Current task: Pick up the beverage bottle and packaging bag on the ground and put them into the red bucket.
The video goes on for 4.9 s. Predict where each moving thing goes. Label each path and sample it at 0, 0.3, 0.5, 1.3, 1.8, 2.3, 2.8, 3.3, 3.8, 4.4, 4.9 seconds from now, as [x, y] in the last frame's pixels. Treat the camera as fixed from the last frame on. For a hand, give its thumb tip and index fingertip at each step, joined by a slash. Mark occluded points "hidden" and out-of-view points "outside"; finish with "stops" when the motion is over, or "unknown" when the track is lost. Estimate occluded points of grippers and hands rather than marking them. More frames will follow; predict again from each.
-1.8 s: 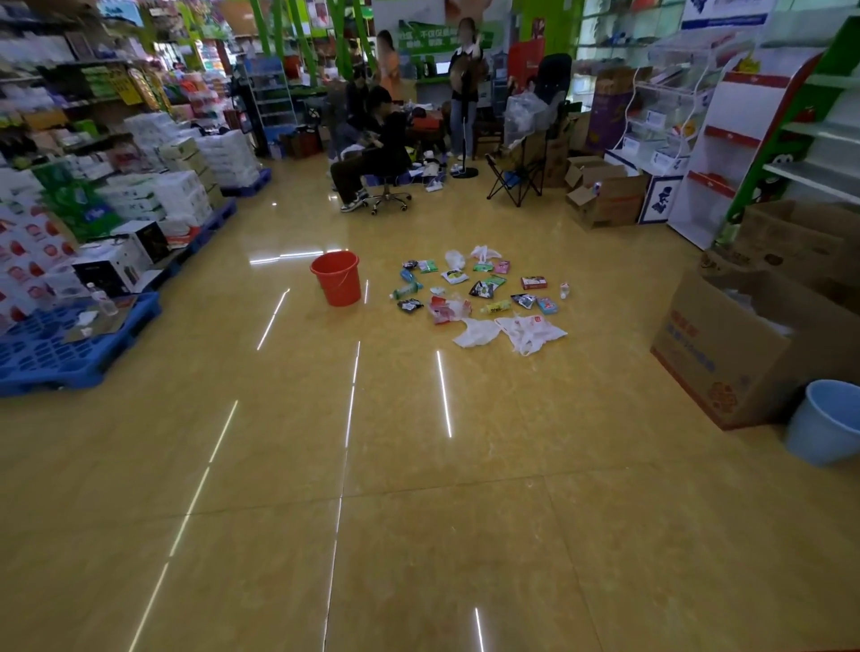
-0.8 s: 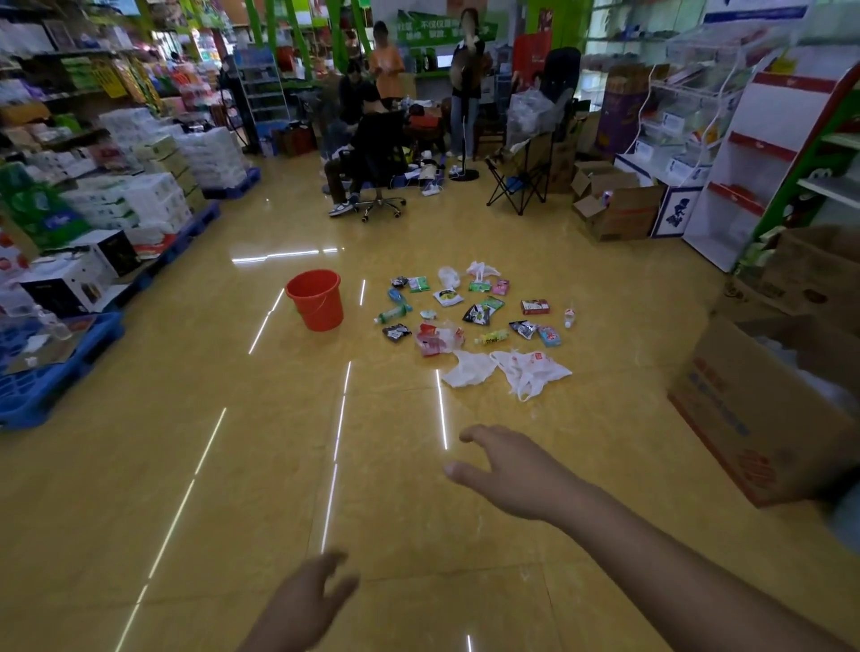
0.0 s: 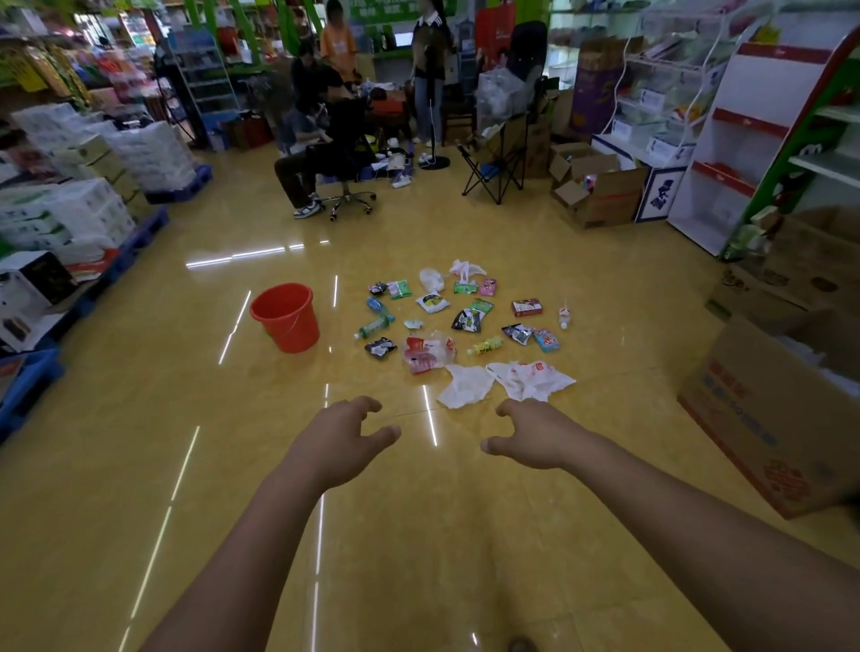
left hand: [399, 424]/[380, 401] [419, 362]/[400, 349] [426, 331]/[407, 321] [390, 272]/[377, 268] [352, 248]/[343, 246] [348, 240]/[339, 237] [340, 227]/[333, 223] [323, 224]/[319, 222] [317, 235]/[317, 235] [355, 294]/[355, 293] [365, 323]/[371, 313]
right hand: [480, 442]/[497, 404] [483, 380]/[496, 356] [485, 346]/[493, 326] [436, 285]/[447, 275] [400, 262]/[411, 257] [386, 250]/[397, 247] [372, 240]/[379, 238] [356, 238]/[368, 235] [346, 251]/[360, 250] [364, 306]/[374, 305] [372, 334]/[381, 330]

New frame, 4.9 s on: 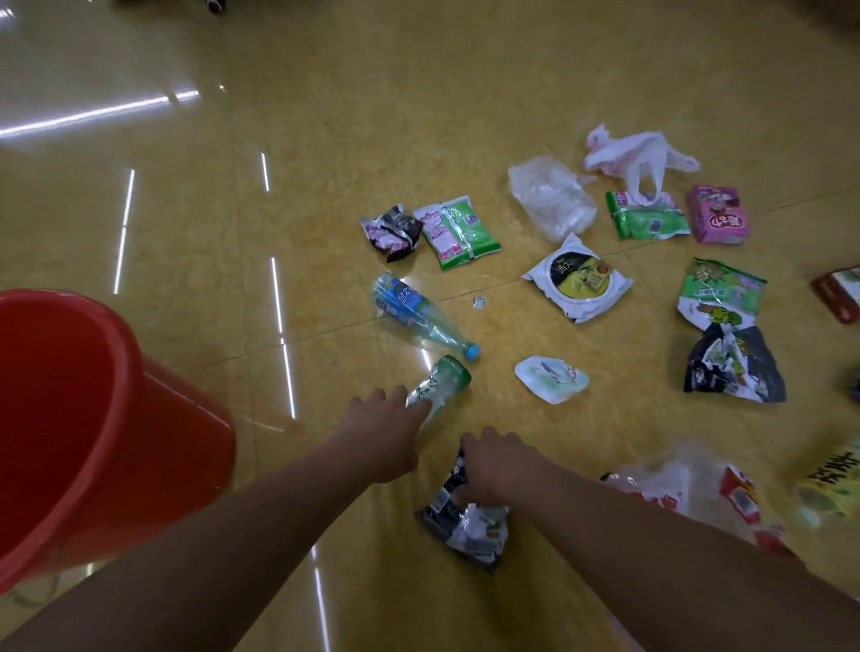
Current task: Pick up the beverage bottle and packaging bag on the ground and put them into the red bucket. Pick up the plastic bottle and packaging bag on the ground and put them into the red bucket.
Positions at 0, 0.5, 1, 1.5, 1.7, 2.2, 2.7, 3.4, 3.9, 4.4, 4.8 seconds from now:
green-label beverage bottle with white cap: [435, 389] [434, 393] [446, 390] [374, 327] [299, 287] outside [52, 464] hidden hidden hidden hidden
black and silver snack bag: [465, 518] [466, 518] [469, 499] [414, 375] [343, 340] [73, 356] [41, 397] hidden hidden hidden hidden
left hand: [417, 454]/[427, 394] [418, 454]/[447, 372] [418, 449]/[451, 373] [364, 365]/[367, 311] [281, 332]/[270, 263] outside [41, 504]/[40, 453] [80, 486]/[103, 491] [96, 465]/[120, 466] [96, 217]/[36, 186] [396, 250]/[363, 202]
right hand: [453, 496]/[470, 449] [461, 514]/[473, 441] [460, 488]/[478, 463] [403, 348]/[422, 333] [346, 299]/[363, 299] [74, 301]/[96, 263] [70, 344]/[73, 291] [69, 455]/[88, 424] [45, 424]/[62, 399] [337, 262]/[347, 248] [509, 289]/[520, 278]

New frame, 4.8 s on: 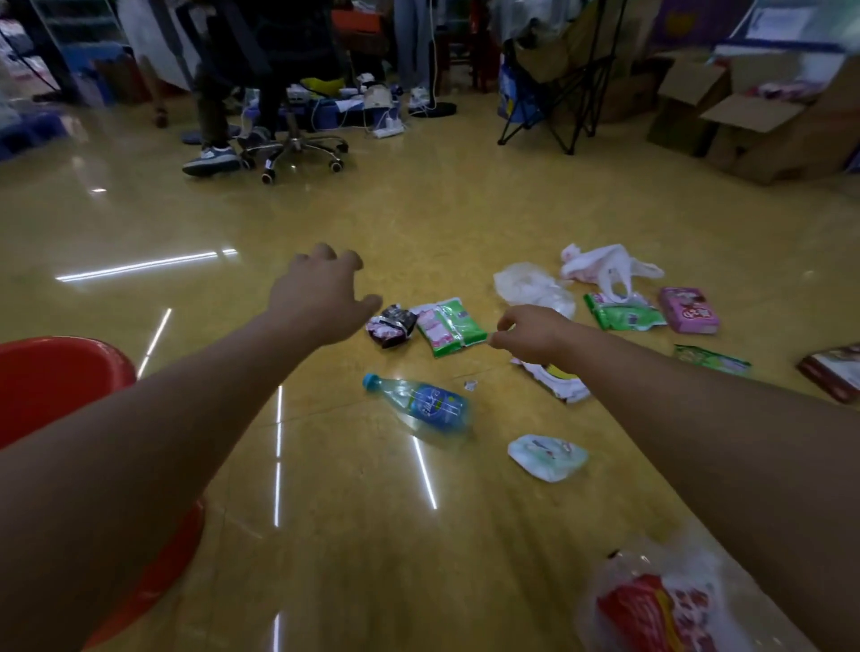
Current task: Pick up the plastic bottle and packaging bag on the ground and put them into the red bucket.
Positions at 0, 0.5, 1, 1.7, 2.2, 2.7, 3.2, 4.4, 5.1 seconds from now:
clear plastic bottle with blue label and cap: [423, 403] [423, 403] [436, 396] [431, 404] [406, 406] [352, 410] [242, 364] outside outside
small white and pale green pouch: [547, 457] [547, 457] [547, 457] [528, 455] [510, 441] [423, 389] [281, 327] [44, 438] [44, 467]
left hand: [383, 296]/[358, 262] [446, 402]/[438, 356] [430, 436]/[445, 372] [402, 427]/[437, 382] [362, 431]/[402, 374] [332, 419]/[331, 386] [213, 349]/[200, 330] outside outside
right hand: [488, 338]/[500, 333] [542, 398]/[561, 396] [540, 447]/[540, 440] [530, 471]/[532, 449] [499, 443]/[521, 435] [413, 394]/[436, 394] [285, 348]/[296, 353] [32, 459]/[10, 436] outside/[25, 471]

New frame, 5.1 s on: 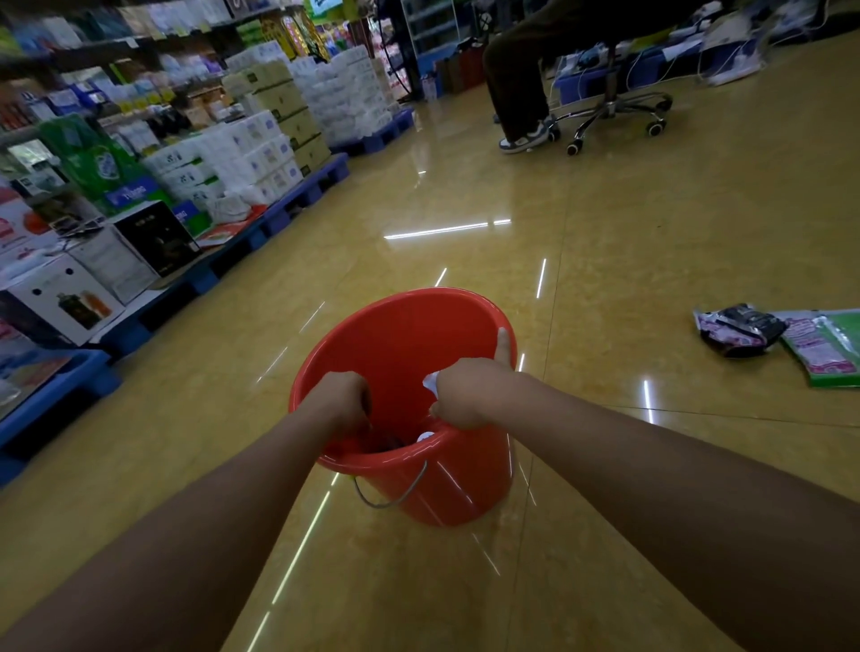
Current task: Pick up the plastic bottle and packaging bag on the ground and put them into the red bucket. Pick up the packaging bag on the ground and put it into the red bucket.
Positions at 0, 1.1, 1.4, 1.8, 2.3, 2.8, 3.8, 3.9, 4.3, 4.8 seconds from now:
small white and pale green pouch: [431, 384] [414, 427] [428, 419] stops
crumpled black and pink packet: [739, 329] [739, 329] [739, 329] [739, 329] [739, 329] [739, 329] [739, 329] [738, 323] [737, 324] [622, 313]
green and pink packet: [825, 345] [825, 345] [825, 345] [825, 345] [825, 345] [825, 345] [831, 350] [828, 352] [816, 348] [757, 217]
left hand: [367, 425]/[368, 411] [385, 453]/[389, 428] [430, 402]/[422, 389] [509, 287]/[502, 285] [547, 229]/[535, 225] [587, 216]/[574, 213] [774, 370]/[788, 348] [774, 373]/[789, 352] [760, 355]/[778, 340] unknown
right hand: [430, 396]/[435, 387] [430, 404]/[436, 404] [457, 360]/[454, 355] [544, 312]/[537, 305] [743, 336]/[741, 338] [833, 297]/outside [834, 344]/outside [828, 348]/outside [815, 345]/[829, 344] [745, 230]/[769, 227]

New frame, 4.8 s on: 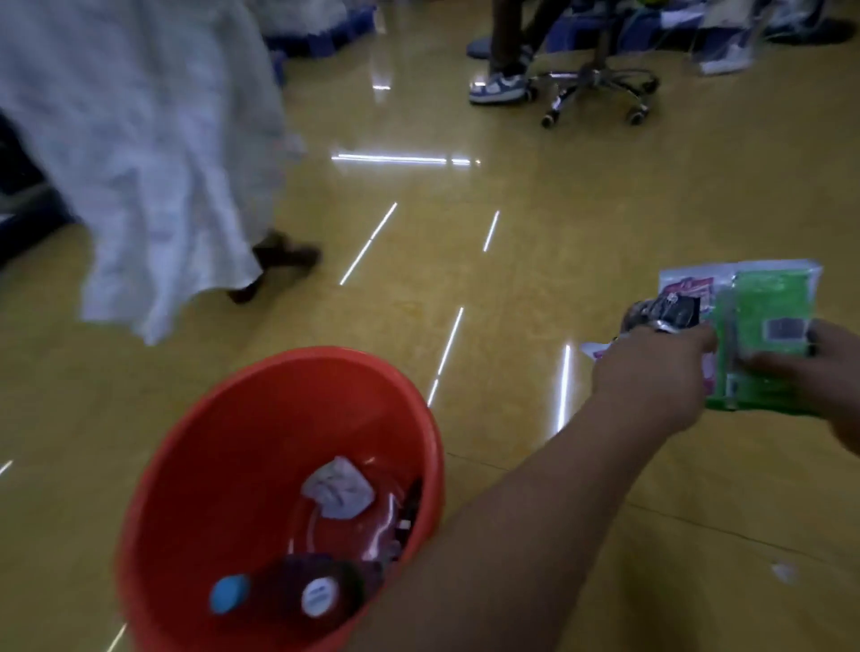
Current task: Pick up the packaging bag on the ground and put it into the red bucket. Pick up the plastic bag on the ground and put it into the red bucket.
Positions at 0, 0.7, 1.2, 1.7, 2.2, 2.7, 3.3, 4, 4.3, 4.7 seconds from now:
crumpled black and pink packet: [567, 406] [276, 406] [291, 510] [298, 508] [296, 496] [271, 540] stops
green and pink packet: [742, 333] [327, 403] [291, 489] [312, 485] [324, 531] stops
right hand: [732, 364]/[750, 347] [320, 420]/[345, 376] [309, 536]/[315, 481] [335, 529]/[333, 475] [291, 513]/[300, 513] [365, 422]/[376, 405] outside outside outside unknown

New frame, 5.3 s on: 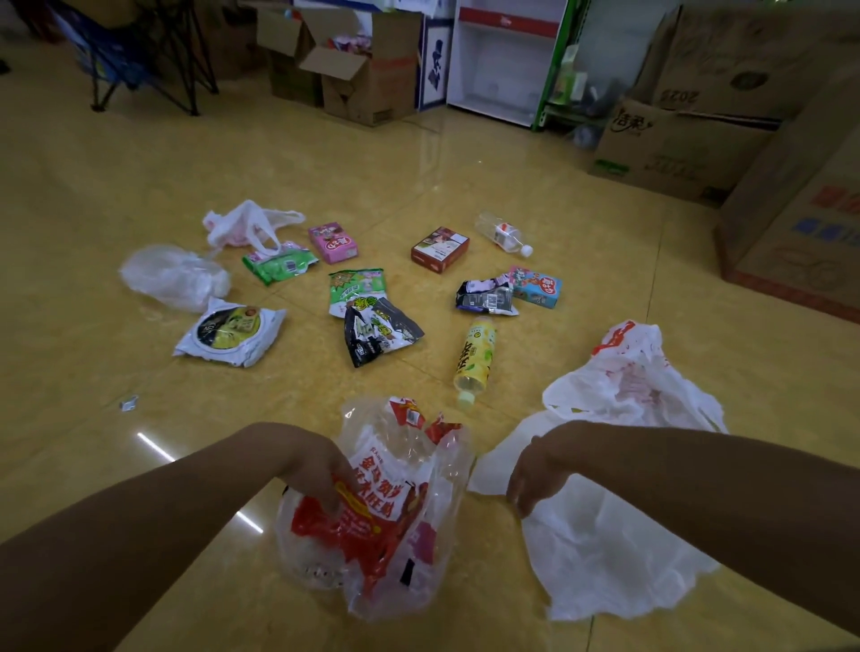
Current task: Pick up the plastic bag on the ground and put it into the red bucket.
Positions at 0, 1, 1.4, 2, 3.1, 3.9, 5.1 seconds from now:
clear plastic bag with red print: [376, 504] [340, 485] [262, 452] outside hidden hidden outside
plain white plastic bag: [605, 531] [513, 502] [436, 451] [164, 385] hidden hidden hidden
left hand: [342, 512]/[363, 486] [320, 471]/[321, 432] [233, 449]/[236, 400] outside unknown
right hand: [514, 505]/[512, 492] [481, 444]/[496, 426] [403, 392]/[413, 365] [177, 328]/[170, 254] unknown

